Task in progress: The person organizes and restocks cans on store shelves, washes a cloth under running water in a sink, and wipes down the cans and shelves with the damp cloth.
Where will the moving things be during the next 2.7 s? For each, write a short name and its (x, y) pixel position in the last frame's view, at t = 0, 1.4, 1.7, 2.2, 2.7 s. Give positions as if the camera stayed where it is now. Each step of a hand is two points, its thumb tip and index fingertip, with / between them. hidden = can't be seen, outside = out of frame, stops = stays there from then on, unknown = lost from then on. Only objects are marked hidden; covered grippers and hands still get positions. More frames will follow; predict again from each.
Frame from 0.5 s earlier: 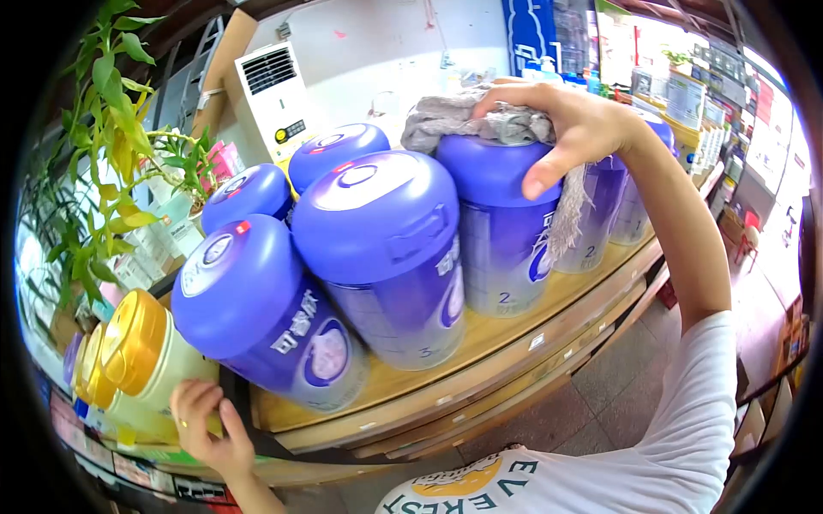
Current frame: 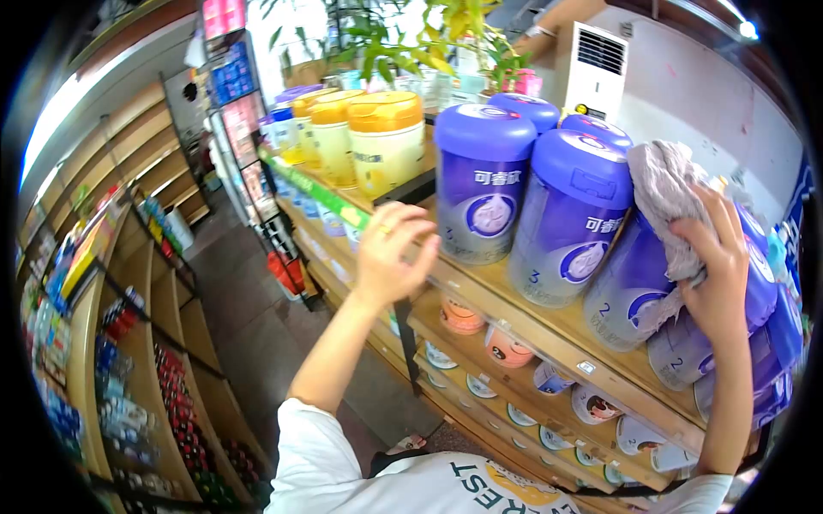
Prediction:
gray cleaning cloth: (669, 206) (343, 388) (364, 379) (384, 381) (314, 400)
left hand: (430, 237)/(428, 227) (315, 344)/(330, 346) (362, 389)/(355, 355) (379, 397)/(381, 369) (303, 402)/(299, 400)
right hand: (690, 262)/(690, 232) (339, 396)/(332, 382) (374, 386)/(373, 370) (392, 386)/(392, 370) (393, 402)/(393, 395)

